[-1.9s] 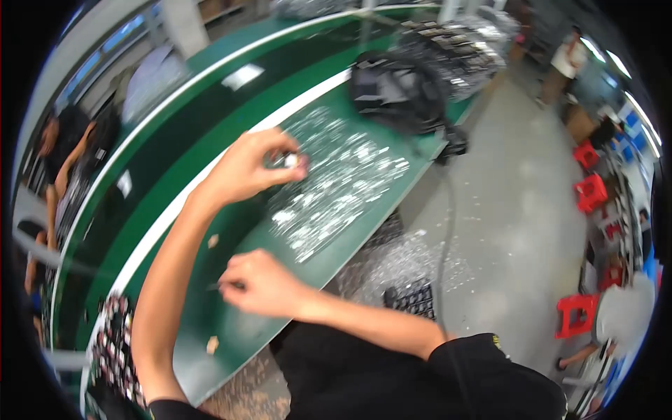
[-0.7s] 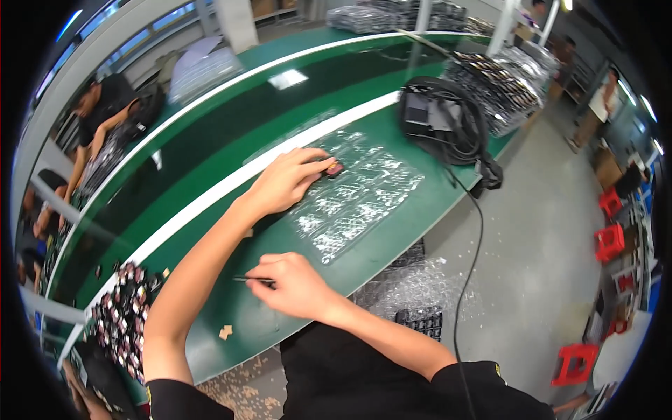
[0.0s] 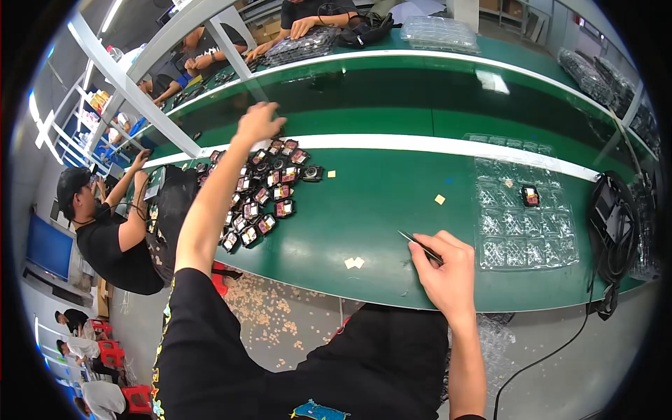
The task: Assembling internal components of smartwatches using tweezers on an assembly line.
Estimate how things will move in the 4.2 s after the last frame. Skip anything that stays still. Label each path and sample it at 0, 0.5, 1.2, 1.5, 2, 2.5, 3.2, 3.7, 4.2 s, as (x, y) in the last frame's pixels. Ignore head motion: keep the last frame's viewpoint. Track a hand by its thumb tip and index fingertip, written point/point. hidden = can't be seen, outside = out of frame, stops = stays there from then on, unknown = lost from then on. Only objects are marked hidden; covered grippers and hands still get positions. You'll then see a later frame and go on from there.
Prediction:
metal tweezers: (422, 247) (434, 250) (406, 238) (410, 239) (412, 239) (440, 237) (448, 232) (437, 241) (430, 256)
open black smartwatch case: hidden hidden hidden hidden (369, 176) (404, 244) (404, 242) (405, 246) (401, 250)
left hand: (290, 122)/(281, 107) (306, 130)/(294, 121) (272, 131)/(270, 127) (284, 124)/(286, 119) (381, 183)/(383, 176) (402, 244)/(412, 227) (398, 263)/(402, 218) (387, 261)/(405, 226) (383, 274)/(403, 233)
right hand: (416, 245)/(419, 237) (426, 246)/(427, 239) (405, 242)/(406, 245) (407, 241)/(408, 244) (410, 238)/(411, 232) (437, 235)/(439, 227) (446, 238)/(449, 230) (438, 252)/(437, 237) (434, 263)/(431, 251)

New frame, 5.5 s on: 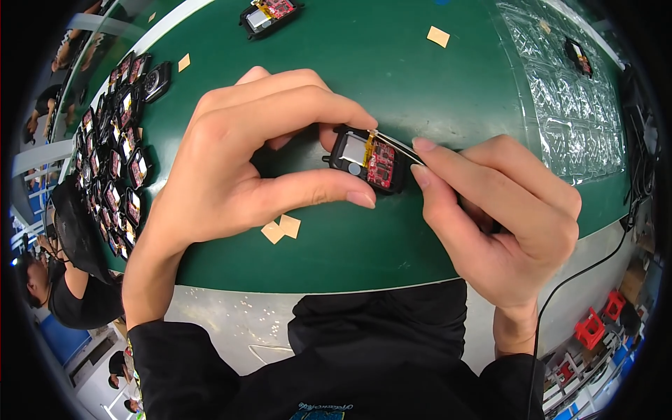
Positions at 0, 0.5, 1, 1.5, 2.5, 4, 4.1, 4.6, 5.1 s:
metal tweezers: (412, 155) (430, 174) (424, 178) (426, 180) (454, 156) (456, 157) (450, 158) (440, 160) (443, 157)
open black smartwatch case: (366, 160) (356, 171) (353, 171) (352, 170) (310, 72) (551, 44) stops
open black smartwatch case: (270, 15) (270, 15) (270, 15) (270, 15) (270, 15) (362, 122) (375, 149) (375, 152) (374, 146)
left hand: (349, 216)/(356, 123) (334, 235)/(348, 133) (334, 230)/(346, 142) (335, 226)/(348, 140) (310, 110)/(302, 44) (337, 147)/(363, 78) (348, 180)/(378, 107) (347, 203)/(379, 117) (349, 200)/(367, 110)
right hand: (433, 174)/(425, 145) (435, 186)/(425, 164) (431, 184)/(419, 166) (429, 184)/(417, 169) (438, 147)/(436, 125) (453, 164)/(454, 139) (451, 168)/(451, 144) (442, 169)/(435, 148) (445, 169)/(439, 140)

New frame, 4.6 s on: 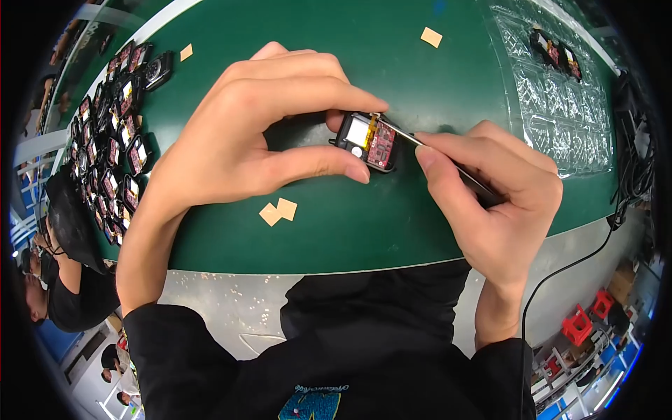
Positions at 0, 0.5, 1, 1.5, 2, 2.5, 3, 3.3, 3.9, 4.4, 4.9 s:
metal tweezers: (428, 150) (431, 148) (422, 146) (423, 151) (418, 160) (434, 158) (408, 145) (422, 142) (390, 136) (410, 143) (420, 156)
open black smartwatch case: (368, 141) (367, 136) (365, 140) (360, 142) (354, 148) (336, 138) outside (571, 59) (584, 71) stops
left hand: (340, 187)/(372, 109) (342, 185)/(361, 102) (334, 193)/(358, 105) (330, 195)/(352, 109) (330, 196)/(350, 123) (325, 171)/(339, 113) (336, 25)/outside (561, 76)/(571, 45) unknown
right hand: (430, 158)/(424, 139) (432, 159)/(428, 132) (425, 158)/(420, 135) (425, 161)/(417, 141) (423, 168)/(414, 150) (416, 150)/(414, 131) (402, 143)/(392, 128) (412, 143)/(405, 126) (389, 147)/(382, 129) (405, 140)/(401, 123) (402, 158)/(401, 134)

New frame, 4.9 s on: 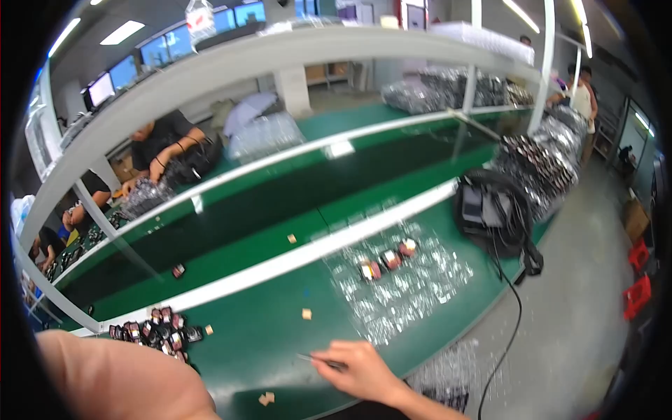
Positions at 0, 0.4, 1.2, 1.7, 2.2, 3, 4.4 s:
open black smartwatch case: (178, 271) (178, 271) (189, 267) (279, 336) (290, 351) (304, 370) (298, 371)
right hand: (315, 365)/(311, 355) (324, 361)/(321, 355) (320, 359)/(317, 350) (320, 363)/(316, 354) (324, 363)/(320, 352) (330, 364)/(323, 356) (330, 366)/(320, 358)

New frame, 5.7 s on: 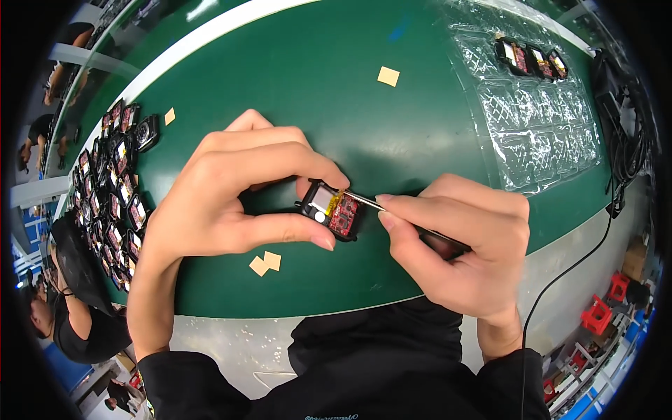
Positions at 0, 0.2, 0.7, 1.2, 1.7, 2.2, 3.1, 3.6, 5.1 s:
metal tweezers: (397, 215) (401, 217) (425, 202) (384, 220) (399, 222) (394, 208) (404, 207) (416, 214) (350, 202)
open black smartwatch case: (332, 209) (333, 208) (330, 193) (473, 1) (545, 36) stops
open black smartwatch case: hidden hidden hidden hidden hidden hidden (275, 159) (308, 204) (311, 211)
left hand: (319, 259)/(331, 182) (318, 254)/(332, 182) (321, 220)/(334, 164) (471, 32)/outside (487, 17)/outside (103, 105)/(99, 87) (300, 201)/(292, 135) (298, 240)/(309, 171) (305, 267)/(300, 181)
right hand: (400, 219)/(393, 204) (401, 221)/(395, 207) (412, 201)/(413, 181) (375, 225)/(366, 208) (378, 225)/(370, 205) (381, 214)/(379, 192) (393, 207)/(391, 188) (401, 219)/(397, 196) (371, 216)/(361, 198)

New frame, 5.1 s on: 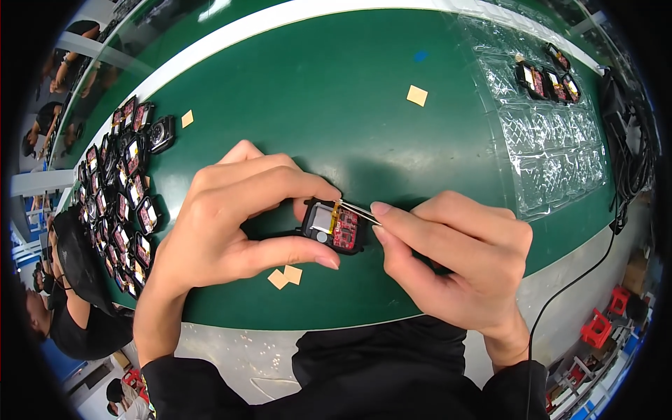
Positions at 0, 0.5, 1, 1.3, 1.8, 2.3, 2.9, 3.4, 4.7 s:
metal tweezers: (373, 218) (390, 231) (401, 234) (392, 229) (392, 230) (384, 224) (391, 233) (385, 231) (375, 231)
left hand: (323, 281)/(322, 196) (320, 293)/(318, 201) (322, 288)/(322, 199) (322, 286)/(321, 198) (321, 287)/(318, 196) (324, 284)/(324, 194) (314, 296)/(318, 198) (321, 290)/(323, 201) (317, 280)/(321, 204)
right hand: (392, 232)/(385, 216) (398, 236)/(381, 220) (405, 238)/(391, 219) (401, 231)/(385, 218) (401, 234)/(384, 220) (398, 234)/(386, 209) (399, 235)/(384, 221) (395, 236)/(382, 223) (395, 241)/(393, 231)

